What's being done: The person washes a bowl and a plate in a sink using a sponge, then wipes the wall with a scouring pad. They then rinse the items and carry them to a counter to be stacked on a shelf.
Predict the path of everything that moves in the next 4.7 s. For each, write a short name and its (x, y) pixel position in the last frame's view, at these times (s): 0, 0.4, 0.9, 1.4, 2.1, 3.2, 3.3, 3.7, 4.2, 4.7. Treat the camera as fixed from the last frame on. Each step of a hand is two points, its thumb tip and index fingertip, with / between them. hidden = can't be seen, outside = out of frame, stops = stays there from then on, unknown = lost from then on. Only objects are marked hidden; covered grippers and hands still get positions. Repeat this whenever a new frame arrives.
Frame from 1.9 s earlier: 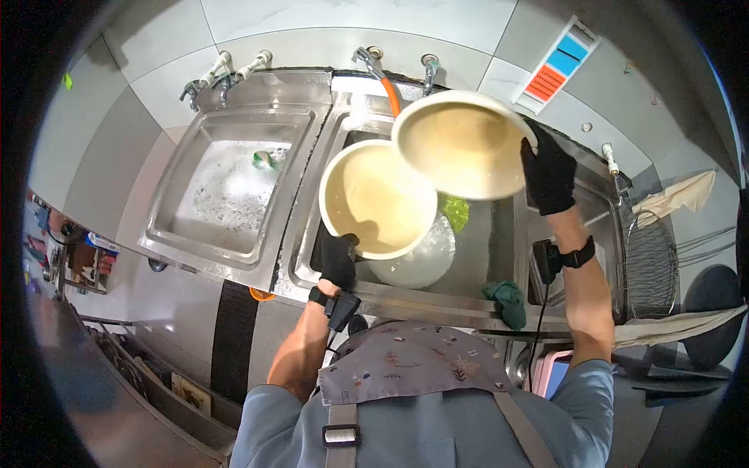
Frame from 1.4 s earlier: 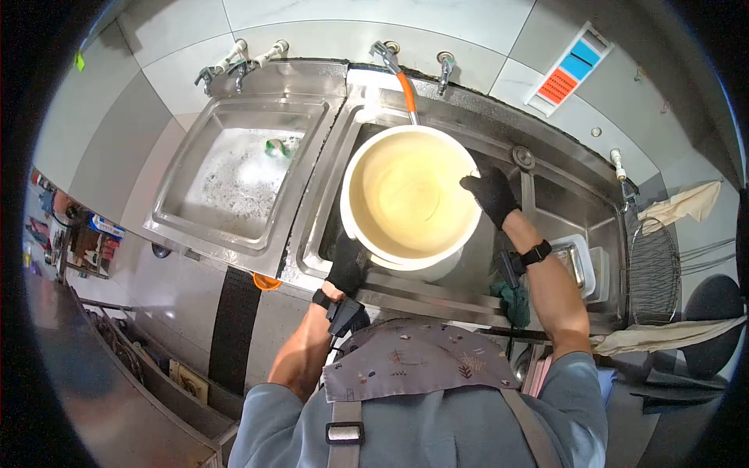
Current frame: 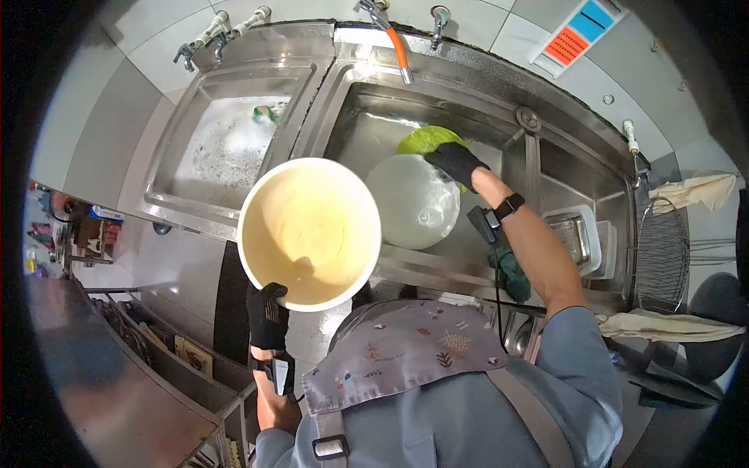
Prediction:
cream plastic bowl: (310, 234) (308, 237) (310, 236) (313, 236) (309, 260) hidden hidden hidden hidden hidden
white deep plate: (413, 201) (412, 202) (425, 174) (458, 122) (311, 155) (312, 242) (311, 249) stops
green plate with flower pattern: (428, 147) (428, 147) (428, 147) (428, 147) (428, 147) (428, 147) (428, 147) (428, 147) (397, 197) (385, 181)
left hand: (283, 299)/(282, 290) (285, 301)/(280, 292) (288, 296)/(283, 281) (286, 294)/(278, 275) (270, 276)/(258, 261) (281, 299)/(266, 272) stops
right hand: (422, 163)/(429, 167) (441, 195)/(450, 196) (455, 150)/(456, 146) (495, 113)/(488, 89) (377, 100)/(382, 74) (369, 160)/(355, 146) (409, 143)/(411, 133) (449, 186)/(459, 179) (416, 193)/(418, 192) (396, 173)/(400, 163)

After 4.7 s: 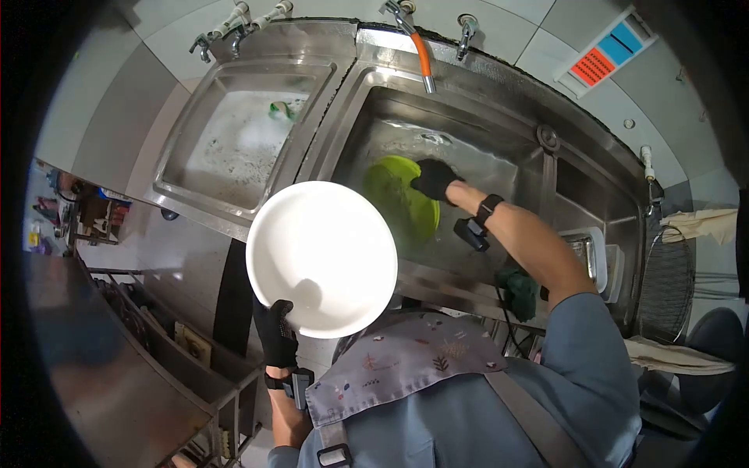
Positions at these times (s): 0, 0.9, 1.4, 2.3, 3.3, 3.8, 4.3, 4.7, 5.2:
cream plastic bowl: hidden hidden hidden hidden hidden hidden (431, 65) (434, 107) (377, 181)
cream plastic bowl: hidden hidden hidden hidden hidden hidden (451, 85) (454, 148) (417, 220)
white deep plate: (322, 259) (320, 259) (319, 259) (309, 276) (313, 282) (338, 195) (454, 113) (460, 172) (429, 237)
green plate with flower pattern: (401, 199) (451, 203) (502, 178) (308, 369) (218, 392) (285, 436) (606, 285) (607, 273) hidden
left hand: (288, 306)/(275, 282) (286, 305)/(276, 284) (286, 305)/(279, 290) (275, 302)/(268, 282) (301, 335)/(282, 306) (303, 275)/(256, 200) (400, 202)/(350, 124) (411, 219)/(423, 173) (345, 291)/(353, 267)
right hand: (411, 185)/(416, 174) (467, 183)/(472, 183) (500, 138)/(497, 121) (374, 214)/(373, 196) (348, 249)/(357, 241) (414, 147)/(416, 122) (518, 113)/(510, 86) (484, 126)/(477, 111) (452, 142)/(429, 139)

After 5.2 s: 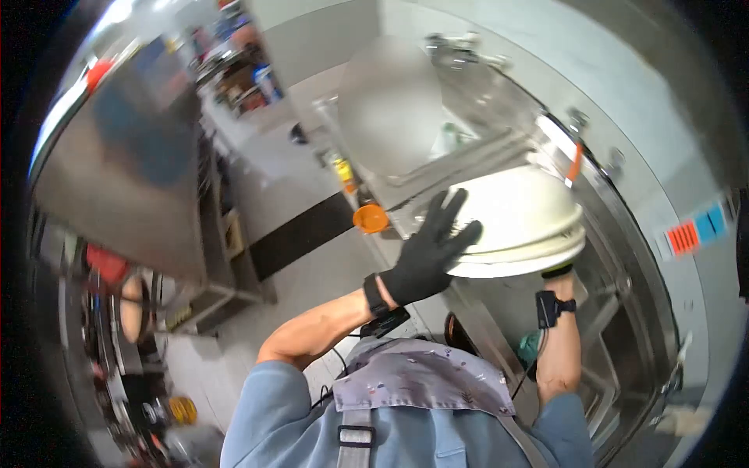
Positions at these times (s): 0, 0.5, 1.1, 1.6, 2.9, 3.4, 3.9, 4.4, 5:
cream plastic bowl: (511, 207) (303, 192) (147, 272) (110, 369) (82, 378) (78, 350) (73, 314) (76, 278) (78, 243)
cream plastic bowl: (517, 249) (337, 227) (168, 276) (118, 356) (85, 373) (83, 349) (76, 320) (77, 288) (78, 252)
white deep plate: (517, 266) (358, 238) (190, 273) (138, 353) (97, 373) (94, 351) (85, 323) (84, 293) (82, 255)
green plate with flower pattern: hidden hidden hidden (115, 335) (85, 364) (85, 343) (77, 319) (77, 287) (76, 254)
left hand: (451, 251)/(481, 227) (263, 270)/(243, 247) (151, 319)/(133, 313) (122, 390)/(117, 396) (90, 390)/(86, 393) (86, 368)/(82, 369) (74, 332)/(70, 326) (76, 295)/(69, 289) (77, 261)/(71, 252)
right hand: (563, 223)/(550, 214) (398, 189)/(386, 185) (178, 228)/(175, 231) (107, 333)/(105, 337) (79, 358)/(78, 360) (79, 334)/(78, 329) (76, 303)/(77, 298) (82, 270)/(81, 268) (83, 241)/(84, 237)

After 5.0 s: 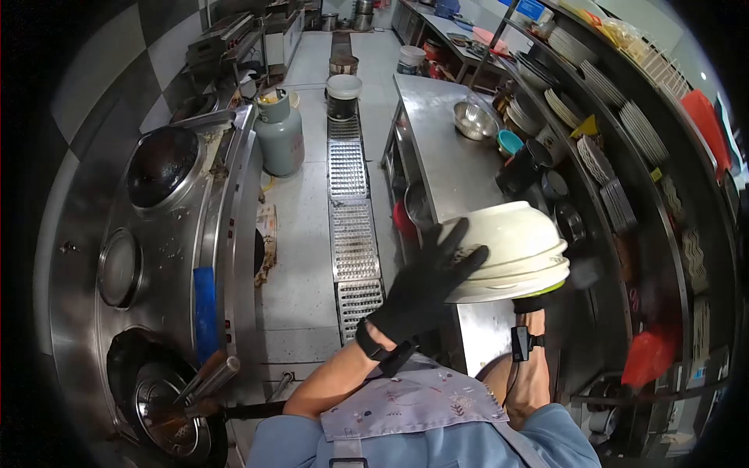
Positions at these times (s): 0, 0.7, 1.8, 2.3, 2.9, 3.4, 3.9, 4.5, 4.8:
cream plastic bowl: (501, 234) (417, 132) hidden hidden hidden hidden hidden hidden hidden
cream plastic bowl: (510, 271) (425, 145) hidden hidden hidden hidden hidden hidden hidden
white deep plate: (510, 288) (428, 151) (446, 116) (452, 107) (446, 109) stops
green plate with flower pattern: (538, 290) (432, 165) (447, 119) (454, 110) (453, 117) (470, 107) (474, 96) (480, 95) (482, 87)
left hand: (447, 289)/(483, 250) (406, 154)/(408, 119) (438, 100)/(442, 101) (439, 102)/(445, 100) (444, 103)/(446, 102) (444, 94)/(449, 93) (462, 85)/(469, 90) (461, 92)/(468, 93) (469, 79)/(475, 86)
right hand: (537, 252)/(524, 232) (446, 173)/(444, 161) (460, 132)/(461, 139) (467, 119)/(480, 120) (472, 118)/(477, 129) (486, 112)/(487, 119) (486, 103)/(495, 111) (466, 97)/(471, 95) (470, 94)/(474, 91)

